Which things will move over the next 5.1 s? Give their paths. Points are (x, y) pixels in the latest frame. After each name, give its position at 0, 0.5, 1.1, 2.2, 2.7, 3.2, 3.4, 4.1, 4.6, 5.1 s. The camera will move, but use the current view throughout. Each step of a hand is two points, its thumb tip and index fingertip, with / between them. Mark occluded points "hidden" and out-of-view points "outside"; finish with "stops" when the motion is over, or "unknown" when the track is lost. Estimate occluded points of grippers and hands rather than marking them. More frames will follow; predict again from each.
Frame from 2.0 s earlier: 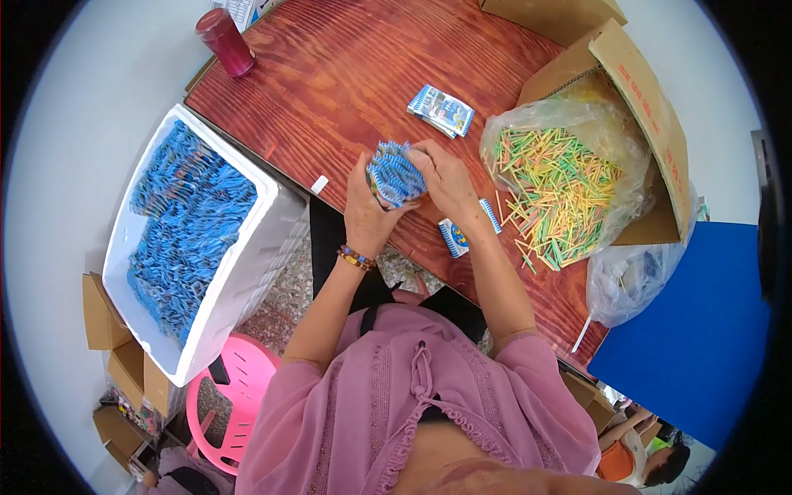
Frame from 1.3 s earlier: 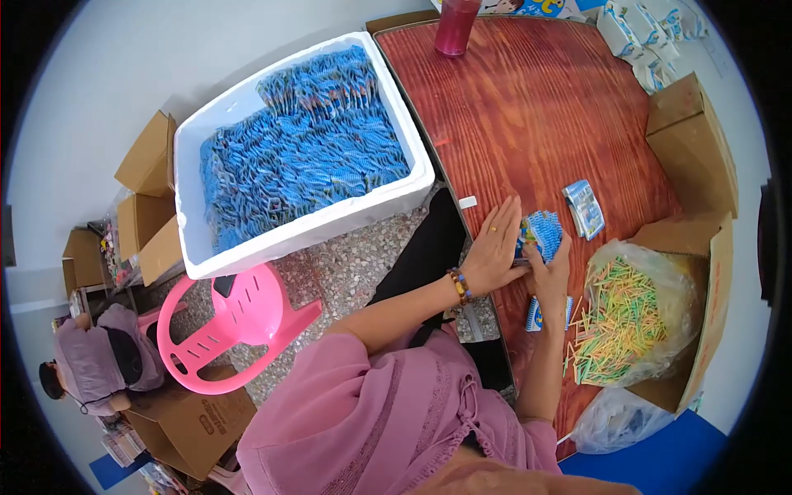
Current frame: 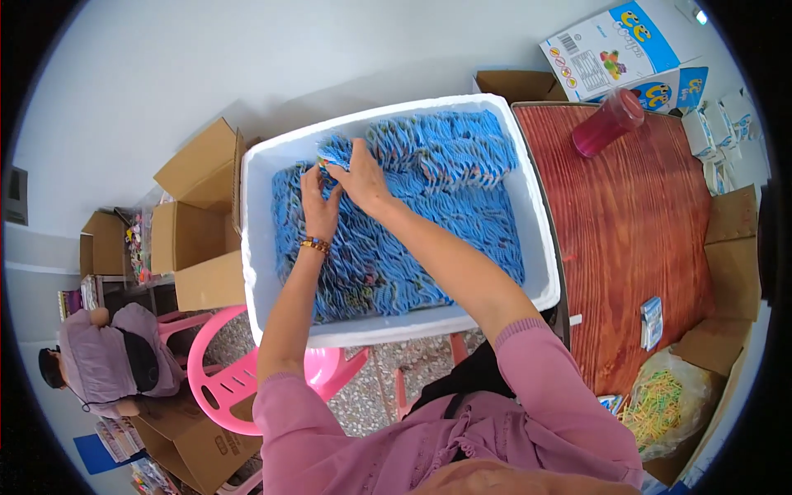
bundle of blue candy packets: (334, 155) (351, 145) (357, 146) (354, 150) hidden hidden hidden hidden hidden hidden
blue and white candy packet: (610, 403) (610, 403) (610, 403) (610, 403) (601, 407) (602, 401) (602, 400) (615, 406) (621, 415) (618, 407)
left hand: (340, 186)/(321, 164) (351, 174)/(333, 152) (364, 173)/(337, 153) (363, 170)/(321, 151) (459, 195)/(443, 158) (589, 391)/(602, 376) (591, 384)/(601, 370) (611, 387)/(624, 372) (621, 405)/(621, 403) (624, 391)/(621, 396)
right hand: (330, 167)/(354, 144) (352, 168)/(370, 137) (376, 174)/(373, 169) (455, 252)/(446, 242) (605, 407)/(617, 397) (606, 399)/(615, 395) (612, 400)/(617, 399) (625, 407)/(627, 403) (620, 419)/(616, 421) (621, 437)/(631, 430)

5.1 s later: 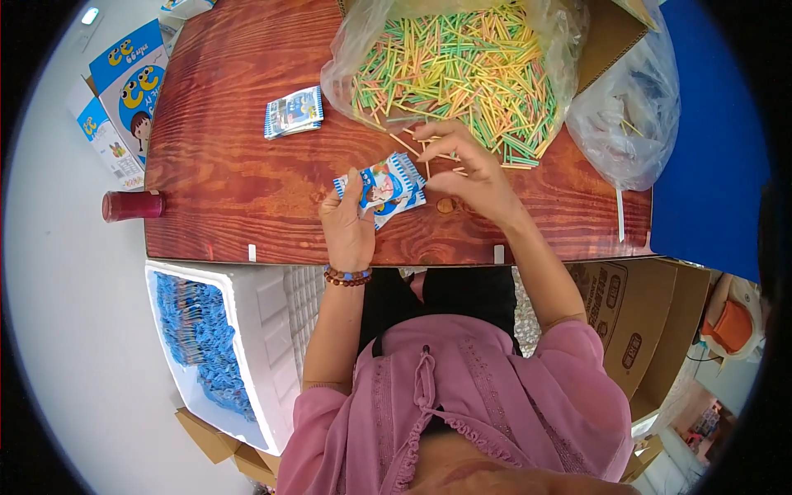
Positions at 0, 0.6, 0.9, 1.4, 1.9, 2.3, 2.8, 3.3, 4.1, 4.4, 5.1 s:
blue and white candy packet: (372, 184) (353, 197) (359, 202) (352, 205) (353, 207) (359, 204) (367, 200) (396, 164) (414, 154) stops
bunch of colorful candy sticks: hidden hidden hidden hidden hidden (491, 42) (500, 69) (527, 71) (481, 128) (485, 142) (471, 136)
left hand: (351, 175)/(363, 175) (331, 193)/(346, 190) (339, 196)/(352, 193) (334, 197)/(346, 194) (335, 200)/(347, 194) (340, 198)/(351, 192) (346, 193)/(355, 187) (372, 156)/(389, 162) (389, 150)/(410, 148) (387, 154)/(409, 147) (382, 150)/(404, 137)
right hand: (432, 177)/(423, 156) (464, 121)/(460, 119) (460, 102)/(454, 91) (459, 94)/(447, 84) (459, 85)/(453, 74) (477, 49)/(474, 49) (494, 74)/(494, 67) (524, 62)/(527, 55) (482, 116)/(483, 114) (486, 132)/(486, 130) (460, 132)/(446, 126)

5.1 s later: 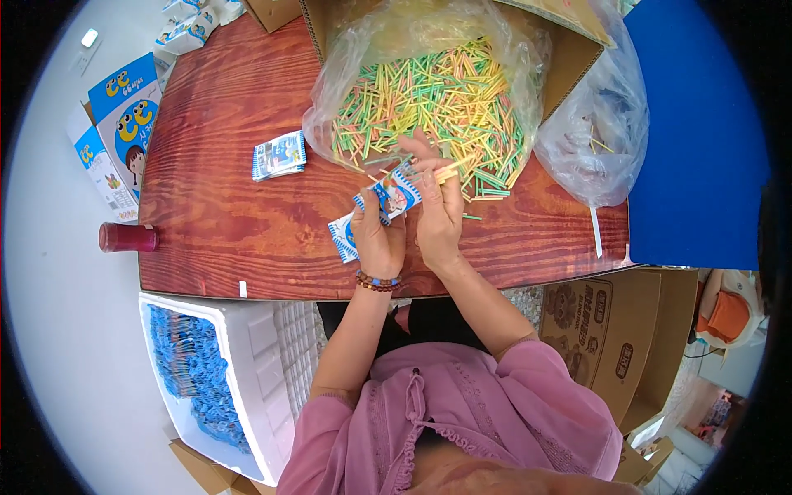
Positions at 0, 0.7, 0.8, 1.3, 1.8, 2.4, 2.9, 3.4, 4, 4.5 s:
blue and white candy packet: (390, 196) (367, 179) (363, 179) (309, 193) (284, 177) stops
blue and white candy packet: (348, 235) (348, 235) (348, 235) (348, 235) (348, 235) (351, 219) (353, 221) (358, 223) (365, 230) (368, 235)
left hand: (361, 191)/(381, 178) (342, 188)/(364, 167) (340, 188)/(359, 169) (286, 213)/(291, 197) (291, 226)/(279, 216) (345, 222)/(331, 218) (339, 214)/(334, 212) (352, 219)/(353, 213) (340, 221)/(346, 218) (337, 225)/(349, 222)
right hand: (428, 171)/(415, 167) (382, 183)/(383, 171) (382, 184)/(381, 178) (321, 178)/(322, 179) (288, 151)/(298, 146) (371, 195)/(371, 179) (376, 194)/(370, 185) (384, 206)/(379, 202) (396, 204)/(395, 213) (390, 254)/(382, 235)

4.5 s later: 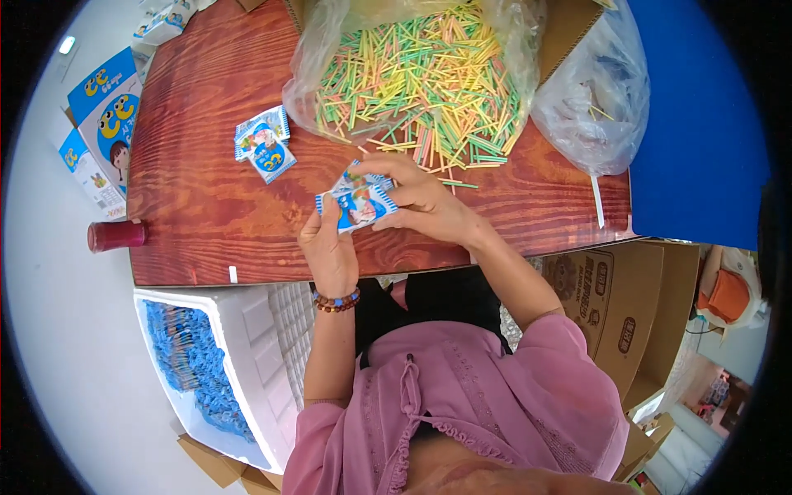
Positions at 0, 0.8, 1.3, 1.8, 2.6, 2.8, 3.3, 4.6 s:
blue and white candy packet: (356, 207) (346, 210) (338, 208) (337, 210) (347, 204) (348, 179) (352, 182) (284, 190)
bunch of colorful candy sticks: hidden hidden hidden hidden (475, 49) (458, 78) (406, 138) hidden
left hand: (325, 199)/(338, 195) (314, 208)/(327, 200) (311, 205)/(323, 198) (311, 210)/(321, 201) (316, 199)/(329, 192) (323, 181)/(341, 177) (325, 183)/(347, 177) (279, 198)/(289, 174)
right hand: (382, 227)/(372, 207) (438, 81)/(419, 78) (433, 80)/(416, 76) (437, 49)/(434, 44) (466, 53)/(453, 48) (466, 61)/(436, 62) (419, 123)/(396, 120) (315, 176)/(309, 175)

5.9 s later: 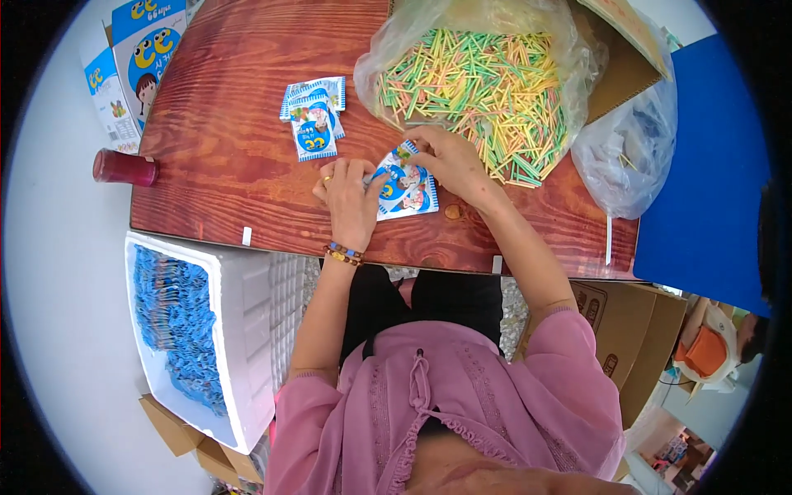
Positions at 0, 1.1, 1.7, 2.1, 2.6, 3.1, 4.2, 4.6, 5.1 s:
blue and white candy packet: (395, 174) (385, 179) (405, 186) (370, 194) (369, 193) (361, 195) (364, 197) (363, 199) (378, 183)
bunch of colorful candy sticks: hidden hidden hidden hidden hidden hidden (493, 65) (505, 58) (524, 73)
left hand: (384, 181)/(369, 166) (356, 167)/(369, 168) (369, 173)/(383, 176) (339, 182)/(357, 186) (339, 183)/(356, 186) (329, 189)/(351, 186) (336, 187)/(352, 188) (333, 193)/(351, 189) (344, 176)/(360, 177)
right hand: (413, 162)/(413, 142) (435, 161)/(432, 153) (434, 207)/(425, 193) (500, 145)/(495, 135) (480, 161)/(475, 154) (475, 102)/(463, 92) (481, 71)/(477, 66) (489, 64)/(478, 57) (511, 67)/(503, 64)

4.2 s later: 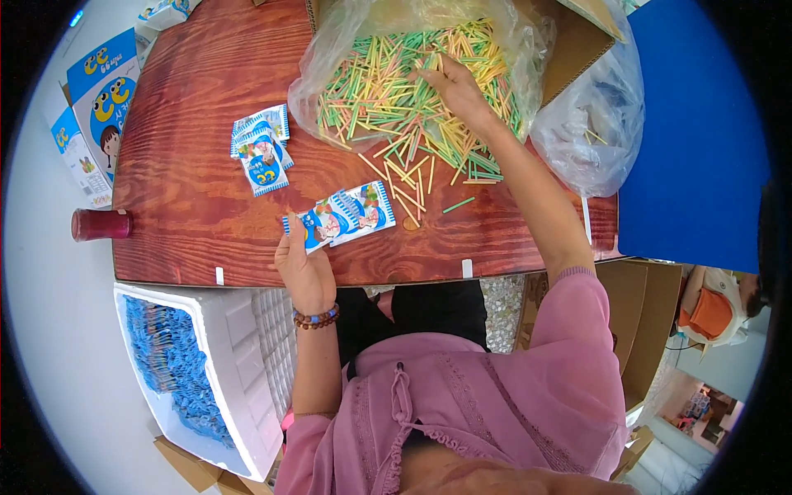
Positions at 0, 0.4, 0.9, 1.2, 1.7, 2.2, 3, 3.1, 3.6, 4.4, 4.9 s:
blue and white candy packet: (319, 224) (320, 226) (328, 210) (348, 175) (355, 183) (350, 181) (300, 192) (288, 202) (260, 170) (262, 176) (262, 176)
blue and white candy packet: (363, 210) (363, 210) (363, 210) (363, 210) (363, 210) (363, 210) (363, 210) (363, 210) (363, 210) (359, 211) (349, 201)
bunch of colorful candy sticks: (436, 63) (446, 53) (466, 66) (448, 120) (408, 137) hidden hidden hidden hidden hidden hidden
left hand: (290, 220)/(305, 219) (289, 225)/(306, 218) (293, 209)/(309, 207) (311, 179)/(331, 175) (321, 180)/(340, 178) (323, 179)/(348, 167) (315, 206)/(305, 184) (306, 212)/(298, 196) (273, 202)/(256, 192) (331, 200)/(316, 199) (326, 196)/(315, 191)
right hand: (424, 72)/(420, 67) (430, 63)/(419, 58) (451, 62)/(443, 60) (450, 109)/(437, 105) (398, 133)/(378, 129) (383, 154)/(366, 122) (315, 181)/(310, 180) (307, 189)/(300, 187) (268, 152)/(277, 147) (372, 187)/(381, 176) (369, 180)/(371, 174)

